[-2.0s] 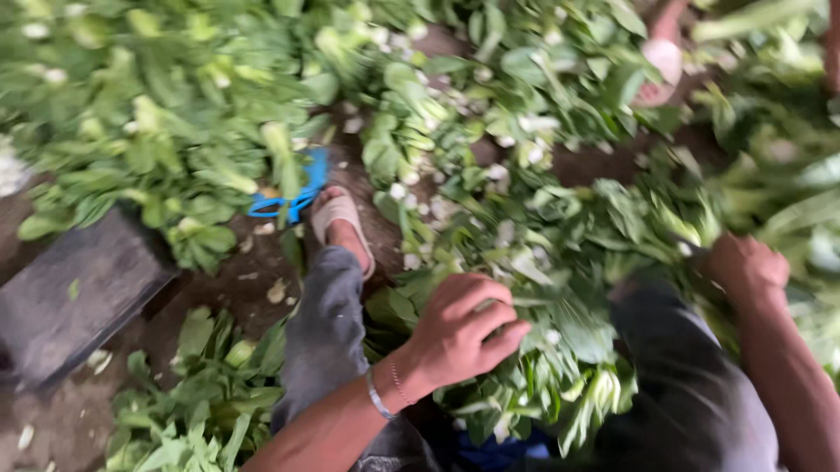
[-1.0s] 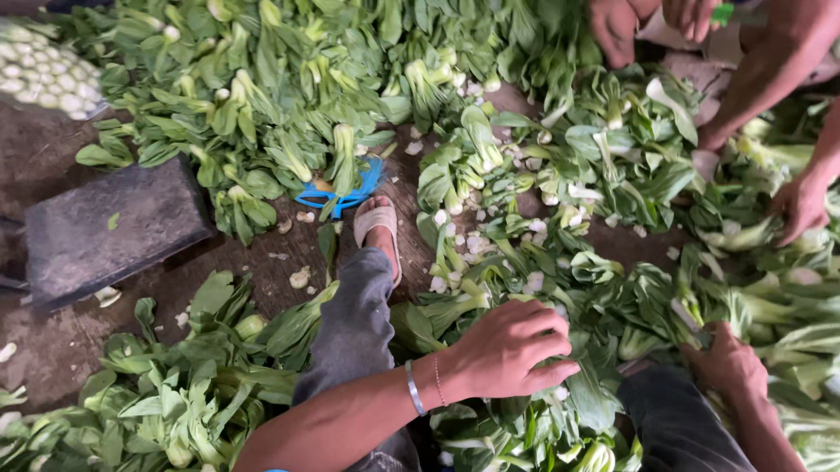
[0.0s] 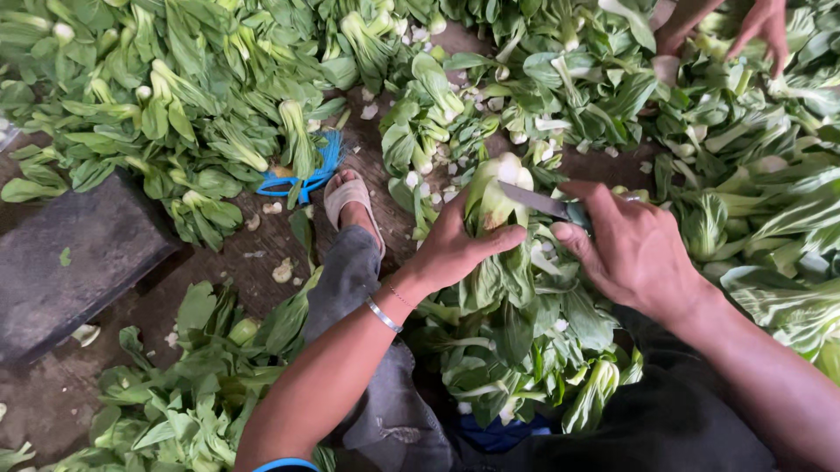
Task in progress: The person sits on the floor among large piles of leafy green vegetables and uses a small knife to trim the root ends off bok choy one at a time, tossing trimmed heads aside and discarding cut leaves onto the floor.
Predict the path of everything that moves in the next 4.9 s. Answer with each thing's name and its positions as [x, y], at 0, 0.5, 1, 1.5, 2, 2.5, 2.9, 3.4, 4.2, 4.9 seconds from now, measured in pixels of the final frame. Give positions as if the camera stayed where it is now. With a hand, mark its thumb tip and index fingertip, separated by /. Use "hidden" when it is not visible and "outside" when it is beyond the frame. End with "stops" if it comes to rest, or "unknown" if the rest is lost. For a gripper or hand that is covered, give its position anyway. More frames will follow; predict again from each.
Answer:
small knife with teal handle: [545, 205] [547, 228] [603, 179] [582, 187] [563, 231] [581, 236] [554, 234] [502, 112] [782, 305] outside
bok choy head: [501, 223] [524, 247] [523, 257] [521, 256] [521, 233] [540, 260] [531, 280] [428, 145] hidden hidden
bok choy head: hidden hidden hidden hidden hidden hidden hidden hidden [835, 307] [796, 317]
left hand: [519, 234]/[509, 172] [513, 223]/[527, 197] [507, 227]/[521, 203] [511, 222]/[523, 209] [545, 268]/[551, 222] [546, 295]/[535, 283] [520, 305]/[504, 300] [489, 366]/[464, 343] [480, 357]/[474, 333] [486, 345]/[492, 301]
right hand: [563, 227]/[573, 185] [521, 268]/[548, 195] [577, 198]/[591, 187] [570, 204]/[574, 196] [565, 252]/[581, 197] [564, 269]/[551, 232] [560, 256]/[552, 249] [478, 131]/[471, 131] [773, 321]/[778, 313] [832, 291]/[829, 301]

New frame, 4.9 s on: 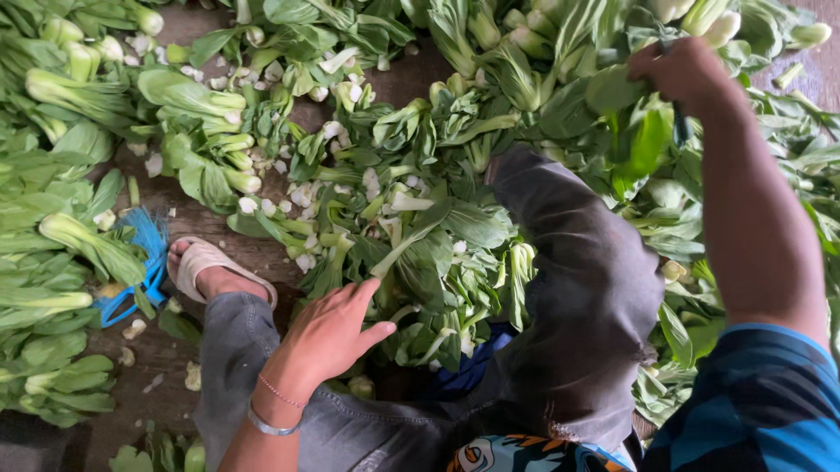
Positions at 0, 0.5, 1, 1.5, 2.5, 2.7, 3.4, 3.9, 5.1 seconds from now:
small knife with teal handle: [680, 118] [517, 0] [360, 120] [365, 163] [328, 213] [332, 221] [355, 189] [367, 159] [394, 142]
bok choy head: [623, 105] [457, 168] [261, 195] [310, 188] [276, 194] [306, 203] [359, 249] [350, 211] [308, 172]
left hand: [389, 325]/[373, 278] [342, 200]/[400, 190] [325, 218]/[219, 168] [323, 209]/[253, 159] [325, 210]/[264, 168] [347, 230]/[305, 179] [382, 277]/[349, 211] [372, 240]/[328, 198] [294, 148]/[295, 135]
right hand: [635, 65]/[638, 74] [505, 122]/[489, 105] [358, 197]/[319, 125] [360, 217]/[333, 150] [361, 216]/[360, 170] [365, 225]/[366, 185] [390, 196]/[386, 161] [388, 163]/[408, 139] [387, 166]/[394, 127]

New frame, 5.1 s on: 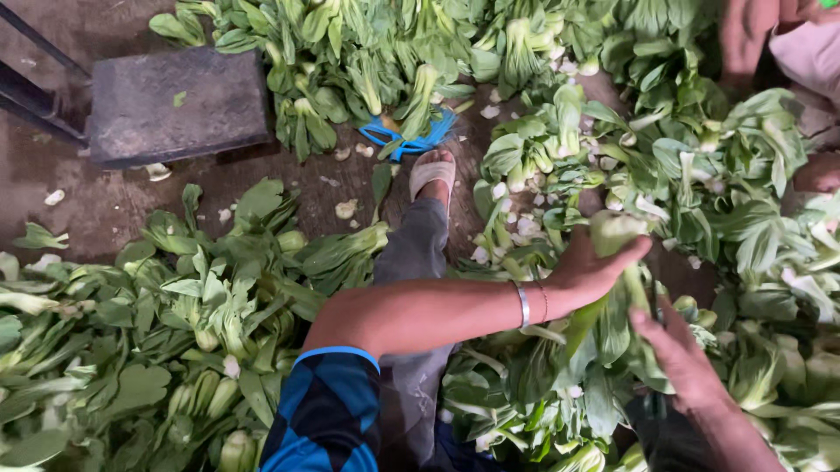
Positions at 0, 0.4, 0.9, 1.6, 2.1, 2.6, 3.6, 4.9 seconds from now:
small knife with teal handle: [655, 308] [720, 253] outside [802, 403] outside [753, 382] [684, 296] [678, 298]
bok choy head: hidden hidden hidden hidden hidden hidden [648, 350] [620, 272]
left hand: [648, 244]/[632, 232] [614, 258]/[570, 185] [592, 300]/[566, 219] [564, 309]/[564, 249] [552, 304]/[563, 250] [573, 315]/[589, 266] [640, 355]/[657, 280] [603, 289]/[641, 245]
right hand: [639, 313]/[658, 299] [573, 421]/[565, 410] outside outside outside [727, 401]/[761, 406] [685, 336]/[653, 320] [633, 296]/[658, 268]

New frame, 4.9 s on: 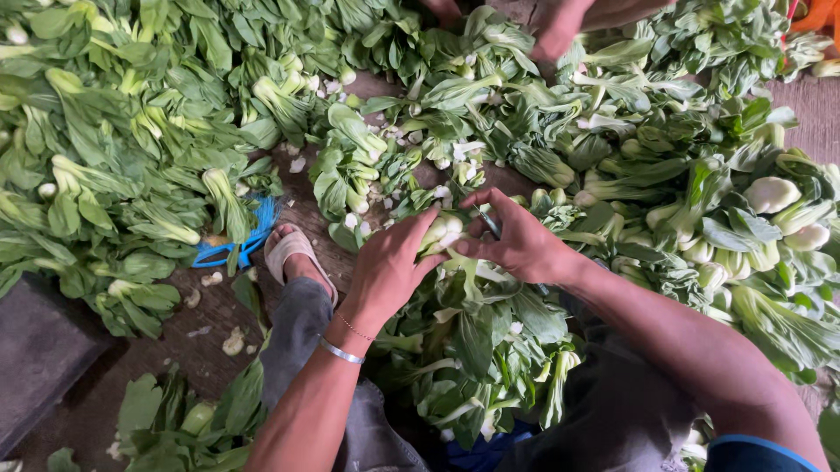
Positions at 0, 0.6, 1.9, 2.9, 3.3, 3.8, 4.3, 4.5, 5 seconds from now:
small knife with teal handle: [488, 223] [465, 235] [442, 250] [512, 182] [439, 261] [492, 185] [477, 256] [494, 232] [505, 264]
bok choy head: [440, 236] [397, 247] [432, 259] [423, 260] [433, 259] [424, 245] [452, 271] [399, 242] [478, 318]
left hand: [440, 257]/[433, 207] [420, 245]/[392, 208] [455, 268]/[436, 232] [444, 274]/[429, 233] [455, 276]/[432, 233] [446, 262]/[416, 225] [429, 278]/[426, 245] [390, 263]/[381, 239] [477, 311]/[453, 271]
right hand: [459, 248]/[463, 211] [472, 264]/[473, 227] [468, 265]/[486, 241] [527, 204]/[545, 185] [472, 279]/[485, 250] [516, 225]/[518, 209] [483, 276]/[478, 250] [517, 261]/[518, 231] [493, 303]/[494, 280]

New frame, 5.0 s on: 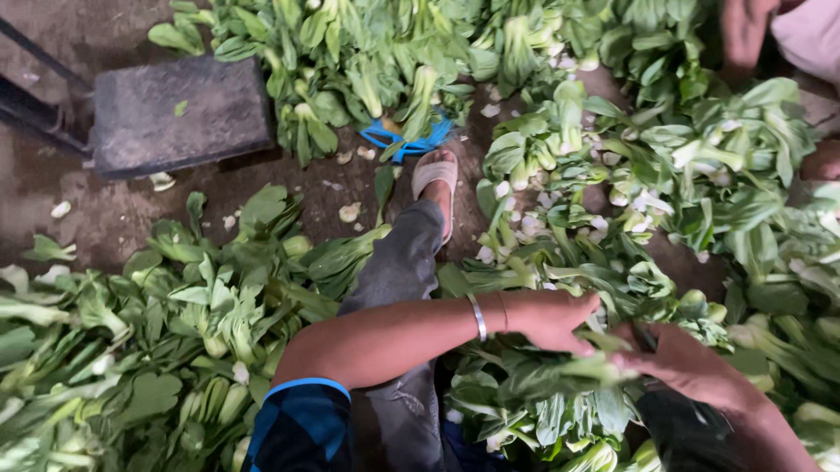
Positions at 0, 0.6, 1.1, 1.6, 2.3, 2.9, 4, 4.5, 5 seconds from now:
small knife with teal handle: [643, 337] hidden hidden [737, 426] outside outside hidden [704, 299] [646, 314]
bok choy head: hidden hidden hidden hidden [816, 443] [835, 400] [580, 307] [578, 271] [618, 276]
left hand: [587, 355]/[586, 304] [528, 426]/[534, 418] [504, 460]/[518, 425] [492, 441]/[526, 405] [494, 432]/[526, 396] [595, 423]/[639, 373] [606, 312]/[619, 303] [612, 260]/[627, 265] [629, 325]/[635, 277]
right hand: [607, 360]/[614, 341] [669, 133]/[681, 131] [700, 442]/[710, 464] [729, 448]/[750, 462] [798, 444]/outside outside [683, 318]/[656, 327] [684, 334]/[714, 303] [668, 337]/[707, 333]

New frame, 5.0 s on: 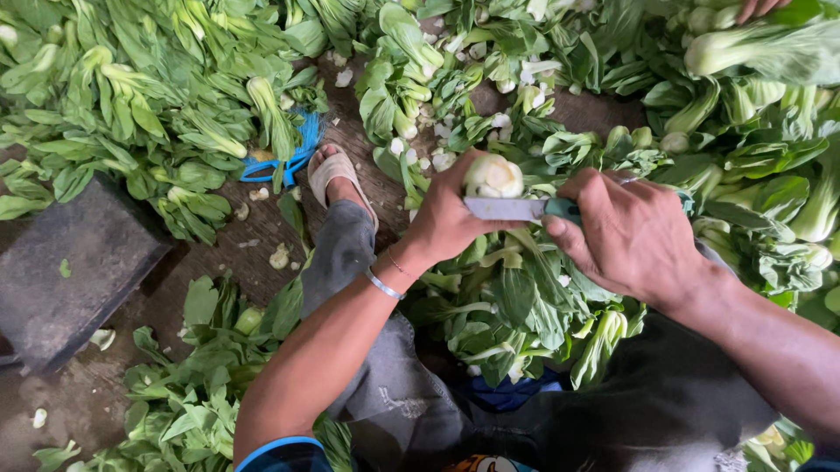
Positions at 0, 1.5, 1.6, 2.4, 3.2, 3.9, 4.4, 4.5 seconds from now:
small knife with teal handle: [521, 208] [574, 179] [566, 199] [569, 146] [540, 168] [569, 169] [510, 215] [508, 223]
bok choy head: [492, 181] [514, 206] [523, 218] [529, 224] [501, 207] [463, 191] [500, 195] [500, 202]
left hand: [524, 222]/[504, 173] [534, 257]/[520, 187] [542, 258]/[521, 189] [520, 219]/[530, 190] [531, 244]/[509, 173] [478, 188]/[500, 171] [521, 235]/[519, 196] [521, 240]/[520, 200]
right hand: [550, 218]/[580, 193] [547, 223]/[564, 166] [525, 253]/[538, 171] [541, 221]/[540, 163] [525, 222]/[542, 190] [555, 223]/[564, 189] [521, 227]/[546, 197] [520, 235]/[551, 204]

